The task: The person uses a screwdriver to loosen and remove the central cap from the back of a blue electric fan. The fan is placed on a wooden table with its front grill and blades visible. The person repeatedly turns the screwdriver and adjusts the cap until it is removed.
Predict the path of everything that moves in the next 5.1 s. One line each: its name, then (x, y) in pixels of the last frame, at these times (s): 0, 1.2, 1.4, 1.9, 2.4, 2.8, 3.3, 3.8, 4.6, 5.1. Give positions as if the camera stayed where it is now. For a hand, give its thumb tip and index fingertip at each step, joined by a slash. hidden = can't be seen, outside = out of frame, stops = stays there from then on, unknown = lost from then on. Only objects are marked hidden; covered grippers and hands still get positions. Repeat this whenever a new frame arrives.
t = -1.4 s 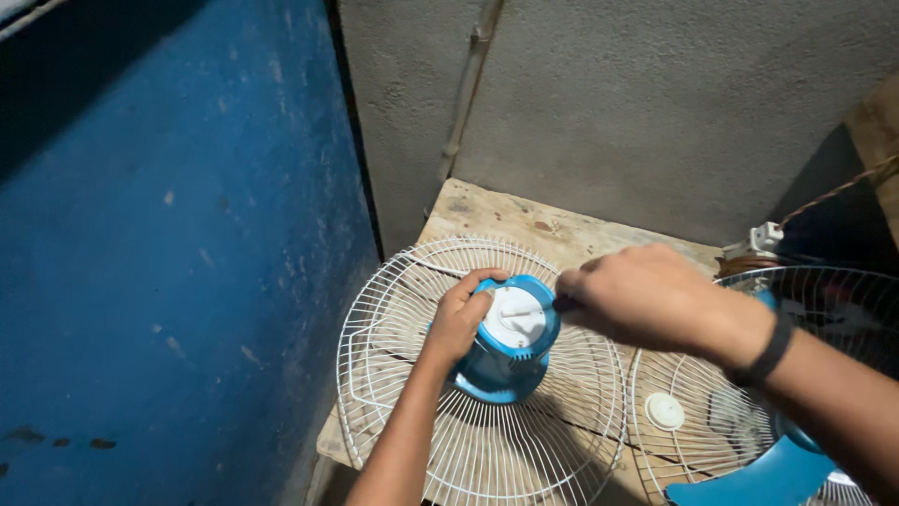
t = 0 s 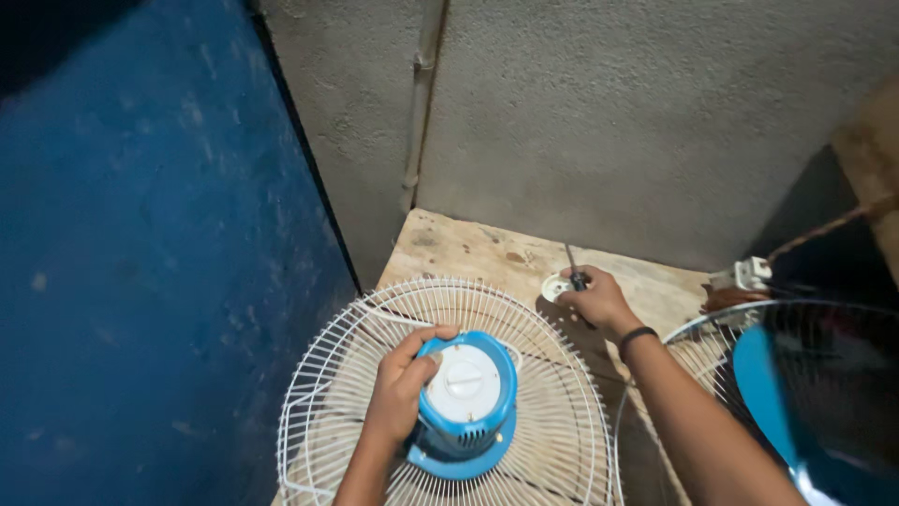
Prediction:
black-handled screwdriver: (576, 274) (565, 275) (558, 265) (558, 259) (549, 372) (509, 426) (500, 420) (499, 402) (488, 399) (482, 399)
blue fan motor with white cap and wire grill: (461, 415) (456, 400) (455, 400) (451, 406) (457, 425) (457, 442) (458, 436) (460, 424) stops
left hand: (435, 363)/(453, 338) (425, 356)/(448, 334) (425, 355)/(448, 333) (426, 361)/(447, 338) (435, 374)/(456, 350) (446, 387)/(453, 361) (479, 476)/(476, 383) (477, 450)/(484, 376) (472, 437)/(485, 364) (474, 439)/(486, 364)
right hand: (560, 300)/(562, 280) (566, 288)/(570, 285) (547, 276)/(557, 275) (544, 268)/(552, 271) (552, 390)/(537, 357) (523, 443)/(512, 406) (513, 438)/(501, 404) (515, 420)/(497, 392) (506, 416)/(487, 391) (479, 394)/(506, 367)

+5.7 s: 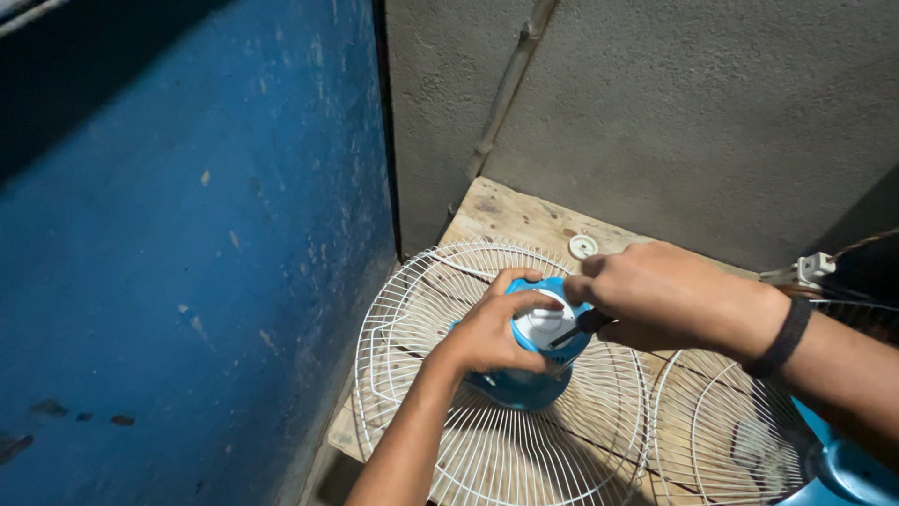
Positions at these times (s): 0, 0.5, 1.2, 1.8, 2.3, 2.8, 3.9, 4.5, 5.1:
black-handled screwdriver: (580, 326) (577, 332) (577, 338) (593, 325) (587, 328) (566, 332) (564, 316) (538, 322) (542, 320)
left hand: (542, 373)/(556, 310) (539, 369)/(553, 306) (538, 369)/(551, 307) (538, 369)/(553, 310) (538, 369)/(552, 311) (539, 369)/(554, 301) (542, 360)/(533, 259) (540, 363)/(520, 260) (541, 363)/(526, 262)
right hand: (594, 329)/(586, 305) (595, 325)/(585, 320) (593, 347)/(577, 329) (604, 341)/(591, 311) (594, 335)/(593, 315) (582, 326)/(585, 314) (569, 342)/(579, 328) (546, 344)/(566, 335) (553, 343)/(570, 339)

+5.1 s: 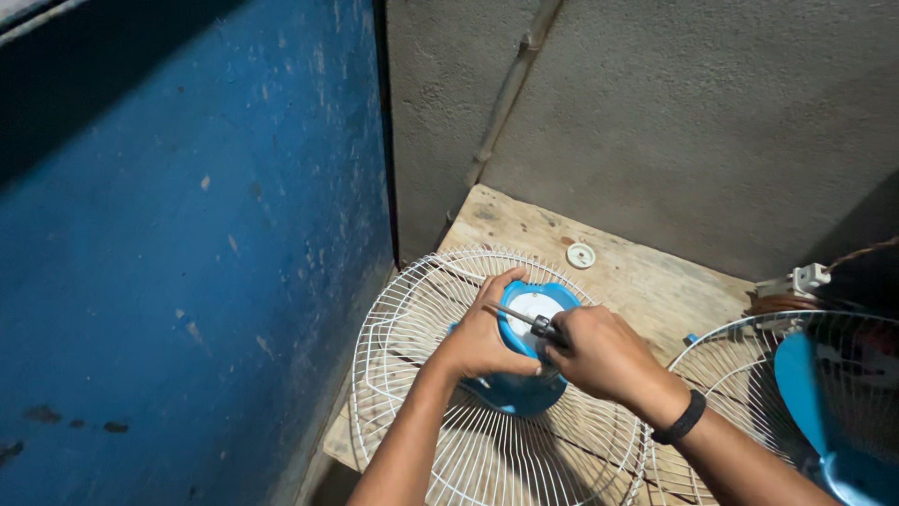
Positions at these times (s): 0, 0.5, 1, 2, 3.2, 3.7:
black-handled screwdriver: (538, 326) (535, 332) (532, 345) (515, 324) (501, 295) (507, 319)
left hand: (536, 369)/(522, 268) (538, 376)/(528, 267) (538, 378)/(536, 269) (522, 371)/(513, 268) (568, 374)/(499, 277) (548, 383)/(520, 278)
right hand: (548, 349)/(566, 345) (548, 352)/(565, 341) (557, 356)/(558, 346) (534, 338)/(534, 322) (523, 318)/(532, 303) (534, 332)/(529, 316)

